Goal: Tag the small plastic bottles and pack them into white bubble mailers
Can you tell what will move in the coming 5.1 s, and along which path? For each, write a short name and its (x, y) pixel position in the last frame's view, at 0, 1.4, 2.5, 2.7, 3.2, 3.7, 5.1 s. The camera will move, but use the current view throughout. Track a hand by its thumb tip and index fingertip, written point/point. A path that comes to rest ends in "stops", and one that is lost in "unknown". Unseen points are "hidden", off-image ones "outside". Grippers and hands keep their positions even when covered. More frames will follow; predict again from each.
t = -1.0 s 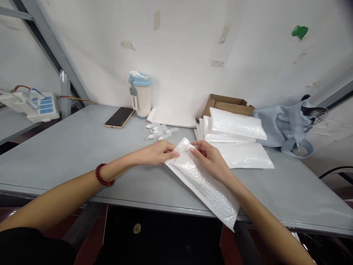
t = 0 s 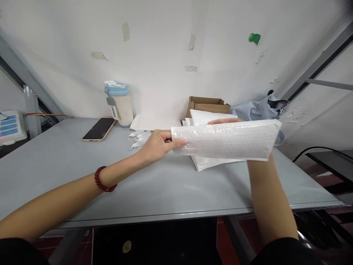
white bubble mailer: (226, 141) (221, 149) stops
white bubble mailer: (156, 123) (156, 123) (157, 118) (150, 121) (173, 174) (173, 178) (186, 179)
white bubble mailer: (212, 117) (219, 125) stops
left hand: (187, 144)/(184, 148) (187, 138)/(186, 144) (151, 120)/(153, 122) (145, 123)/(148, 124) (164, 181)/(165, 177) (142, 159)/(137, 162) (134, 148)/(130, 151)

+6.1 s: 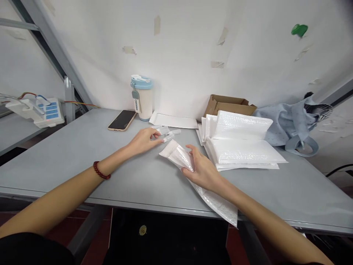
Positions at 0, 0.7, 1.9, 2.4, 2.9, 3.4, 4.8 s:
small tagged plastic bottle: (167, 138) (163, 150) hidden hidden hidden hidden hidden
small tagged plastic bottle: (175, 132) (175, 132) (176, 134) (164, 141) hidden hidden hidden
left hand: (165, 140)/(161, 137) (160, 150)/(162, 150) (168, 143)/(173, 142) (160, 136)/(157, 141) (168, 155)/(175, 161) (175, 154)/(179, 166) (173, 175)/(175, 165)
right hand: (184, 168)/(186, 146) (183, 167)/(186, 145) (183, 171)/(181, 147) (185, 168)/(186, 145) (182, 173)/(181, 148) (179, 177)/(179, 148) (170, 176)/(175, 156)

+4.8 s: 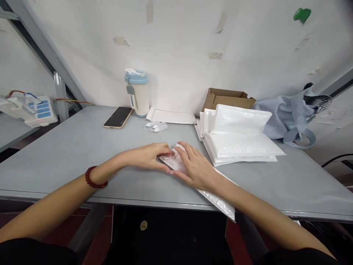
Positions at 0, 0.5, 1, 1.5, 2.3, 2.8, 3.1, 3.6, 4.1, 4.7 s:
white bubble mailer: (201, 179) (208, 177) (265, 137) (249, 136) (248, 140) stops
white bubble mailer: (172, 116) (172, 116) (172, 116) (172, 116) (172, 116) (172, 116) (172, 116) (174, 115) (162, 121) (193, 172)
left hand: (172, 171)/(173, 161) (172, 154)/(176, 156) (209, 132)/(208, 139) (224, 133)/(218, 134) (218, 116)/(212, 115) (215, 115)/(210, 118) (194, 110)/(192, 113) (168, 121)/(171, 122) (156, 122)/(162, 123) (169, 142)/(165, 149)
right hand: (169, 173)/(174, 152) (178, 160)/(171, 161) (301, 101)/(253, 111) (260, 123)/(262, 123) (260, 127)/(265, 118) (259, 126)/(265, 117) (259, 125)/(265, 116) (216, 133)/(208, 128) (198, 145)/(196, 131) (177, 180)/(180, 148)

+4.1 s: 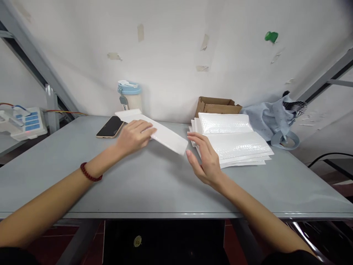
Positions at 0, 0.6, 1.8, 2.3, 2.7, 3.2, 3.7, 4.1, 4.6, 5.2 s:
white bubble mailer: (154, 130) (185, 179) (188, 177) (188, 177) (188, 178) (189, 176) (189, 176) (186, 179) (188, 179) (190, 178)
small tagged plastic bottle: hidden (154, 136) (154, 136) (156, 135) (156, 136) (158, 137) (155, 133) (156, 154) hidden hidden
small tagged plastic bottle: hidden hidden hidden hidden hidden hidden (159, 139) (159, 139) (159, 139) (152, 138)
left hand: (149, 131)/(155, 131) (162, 150)/(158, 156) (152, 136)/(150, 139) (152, 140)/(151, 138) (155, 142)/(151, 139) (154, 140)/(151, 141) (152, 139)/(149, 141) (154, 156)/(154, 155) (156, 142)/(161, 143) (147, 143)/(145, 143)
right hand: (189, 152)/(186, 139) (170, 188)/(174, 155) (175, 170)/(176, 148) (174, 169)/(175, 150) (175, 169)/(175, 151) (176, 168)/(177, 149) (176, 168)/(178, 149) (172, 174)/(173, 151) (173, 174)/(173, 150) (175, 170)/(177, 148)

